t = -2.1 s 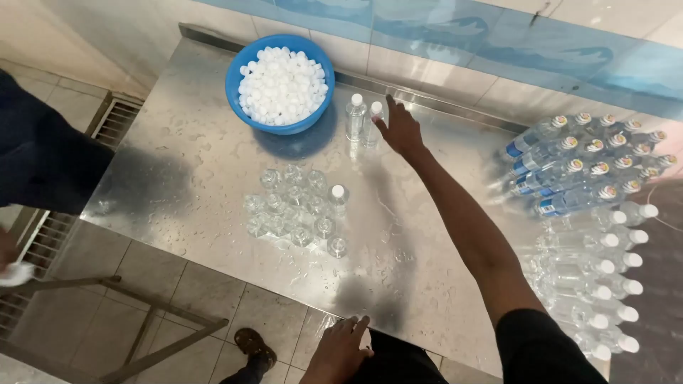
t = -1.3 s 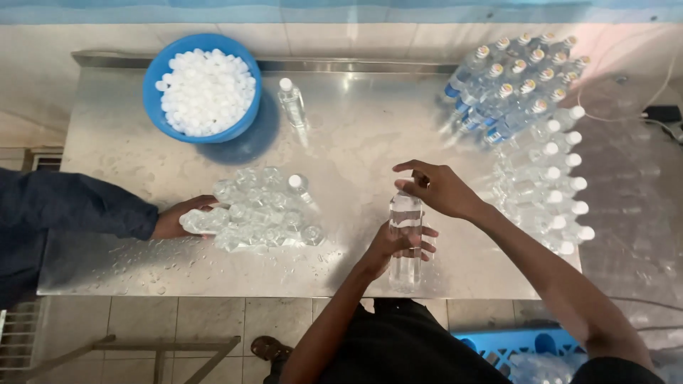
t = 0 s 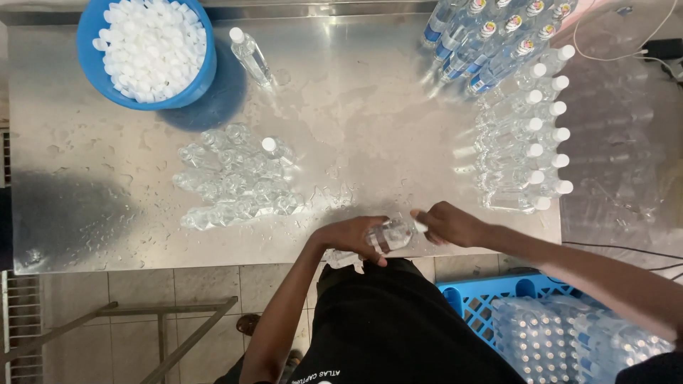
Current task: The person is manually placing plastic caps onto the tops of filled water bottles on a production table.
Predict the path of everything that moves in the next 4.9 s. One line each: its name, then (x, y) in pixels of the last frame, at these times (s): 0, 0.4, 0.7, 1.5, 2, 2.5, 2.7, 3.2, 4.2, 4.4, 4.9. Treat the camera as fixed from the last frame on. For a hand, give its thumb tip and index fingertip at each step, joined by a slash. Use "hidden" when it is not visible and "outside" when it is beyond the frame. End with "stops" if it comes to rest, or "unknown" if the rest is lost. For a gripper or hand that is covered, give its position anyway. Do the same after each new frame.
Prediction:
clear water bottle with white cap: (376, 240) (383, 250) (389, 249) (404, 254) (472, 258) (534, 213) (536, 204) (545, 212) stops
clear water bottle with white cap: (251, 57) (251, 57) (251, 57) (251, 57) (251, 57) (251, 57) (251, 57) (250, 64) (370, 201) (370, 202) (380, 216)
left hand: (385, 262)/(396, 228) (388, 270)/(406, 236) (402, 272)/(403, 249) (426, 273)/(428, 251) (478, 251)/(507, 249) (403, 264)/(407, 235) (376, 264)/(372, 240) (343, 267)/(336, 250) (380, 195)/(382, 194) (382, 195)/(382, 194) (389, 228)/(392, 207)
right hand: (413, 212)/(441, 242) (427, 249)/(429, 229) (430, 235)/(445, 256) (452, 233)/(449, 247) (521, 266)/(509, 267) (567, 205)/(575, 206) (566, 200)/(570, 202) (233, 74)/(214, 20) (428, 200)/(431, 193) (425, 206)/(425, 200) (412, 193)/(408, 172)

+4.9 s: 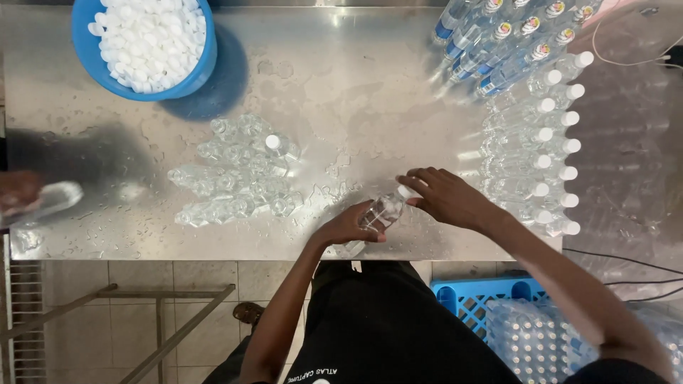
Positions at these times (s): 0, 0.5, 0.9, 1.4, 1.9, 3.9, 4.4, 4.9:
clear water bottle with white cap: (374, 221) (377, 236) (362, 261) (371, 311) (452, 281) (527, 238) stops
clear water bottle with white cap: (281, 150) (281, 150) (281, 150) (281, 150) (281, 150) (281, 150) (281, 150) (303, 190)
left hand: (382, 235)/(387, 211) (378, 262)/(378, 233) (364, 287)/(371, 257) (368, 325)/(386, 333) (456, 300)/(459, 277) (316, 281)/(307, 260) (241, 282)/(243, 264) (271, 264)/(273, 228)
right hand: (407, 201)/(404, 179) (410, 223)/(419, 227) (406, 244)/(417, 271) (416, 346)/(432, 312) (488, 277)/(492, 292) (371, 232)/(363, 222) (275, 148)/(288, 128) (291, 194)/(305, 175)

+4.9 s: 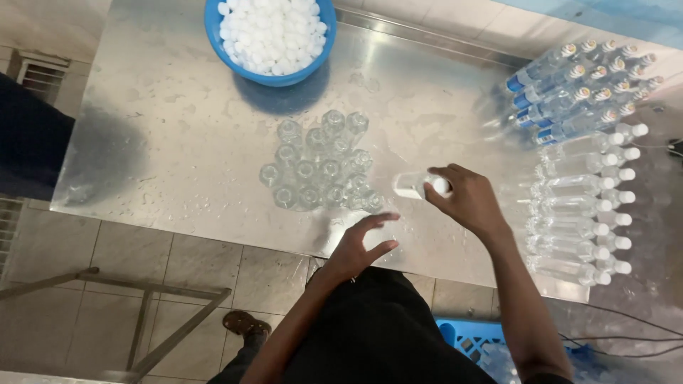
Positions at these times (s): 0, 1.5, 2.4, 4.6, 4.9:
clear water bottle with white cap: (420, 186) (436, 243) (452, 280) hidden hidden
left hand: (399, 246)/(396, 213) (458, 252)/(459, 232) (467, 287)/(486, 299) (333, 268)/(334, 266) (295, 269)/(298, 265)
right hand: (420, 185)/(428, 172) (484, 218)/(475, 205) (509, 288)/(516, 273) (579, 237)/(583, 229) (392, 100)/(389, 101)

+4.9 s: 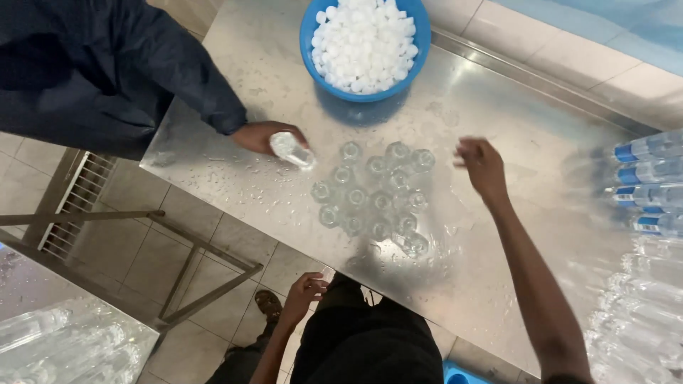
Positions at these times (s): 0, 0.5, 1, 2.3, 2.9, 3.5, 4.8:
blue bowl of white caps: (364, 44) (375, 43) (506, 113) (560, 246) stops
bunch of uncapped clear water bottles: (375, 196) (375, 196) (375, 196) (387, 197) (413, 202) (441, 203) (438, 198)
left hand: (318, 281)/(323, 277) (287, 291)/(292, 288) (287, 210)/(293, 197) (348, 149)/(365, 139) (381, 157)/(394, 146) (409, 157)/(422, 148) (456, 284)/(470, 292)
right hand: (464, 146)/(461, 144) (419, 72)/(421, 73) (524, 164)/(528, 164) (386, 252)/(403, 247) (378, 257)/(407, 252) (415, 259)/(458, 254) (478, 282)/(482, 268)

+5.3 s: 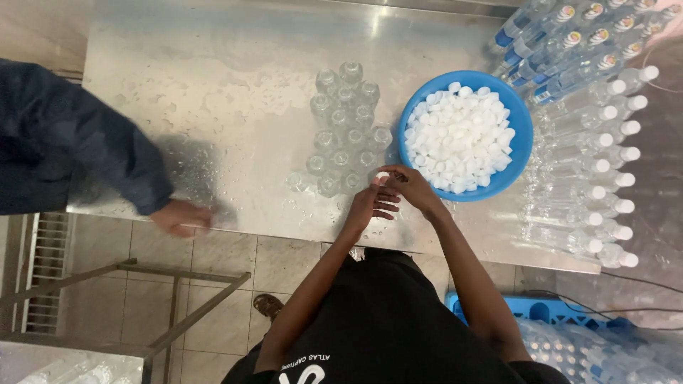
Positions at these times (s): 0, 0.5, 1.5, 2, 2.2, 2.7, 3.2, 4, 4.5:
white plastic bottle cap: hidden hidden hidden hidden hidden hidden hidden (401, 103) (364, 84)
left hand: (376, 177)/(395, 193) (375, 178)/(394, 196) (336, 236)/(340, 238) (278, 243)/(283, 245) (266, 238)/(279, 239) (283, 235)/(283, 240) (286, 238)/(286, 245) stops
right hand: (384, 181)/(380, 170) (387, 183)/(380, 171) (472, 148)/(476, 141) (377, 138)/(381, 123) (377, 133)/(381, 128) (376, 130)/(373, 127) (436, 137)/(447, 124) (391, 104)/(402, 94) (355, 86)/(359, 76)

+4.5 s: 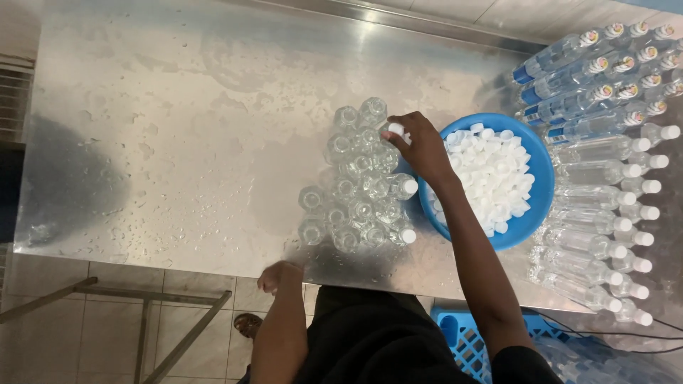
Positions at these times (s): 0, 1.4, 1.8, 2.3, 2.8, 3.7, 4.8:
white plastic bottle cap: hidden hidden (430, 123) (374, 98) (385, 98) (378, 98) (378, 98)
white plastic bottle cap: hidden hidden hidden hidden hidden (431, 133) (346, 111)
left hand: (283, 276)/(284, 285) (275, 267)/(279, 275) (271, 270)/(277, 278) (269, 267)/(276, 275) (289, 282)/(281, 290) (267, 270)/(278, 277) (252, 278)/(265, 274)
right hand: (386, 133)/(389, 120) (471, 180)/(475, 177) (421, 130)/(427, 110) (369, 98)/(371, 93) (381, 96)/(380, 90) (443, 132)/(425, 123) (335, 108)/(339, 106)

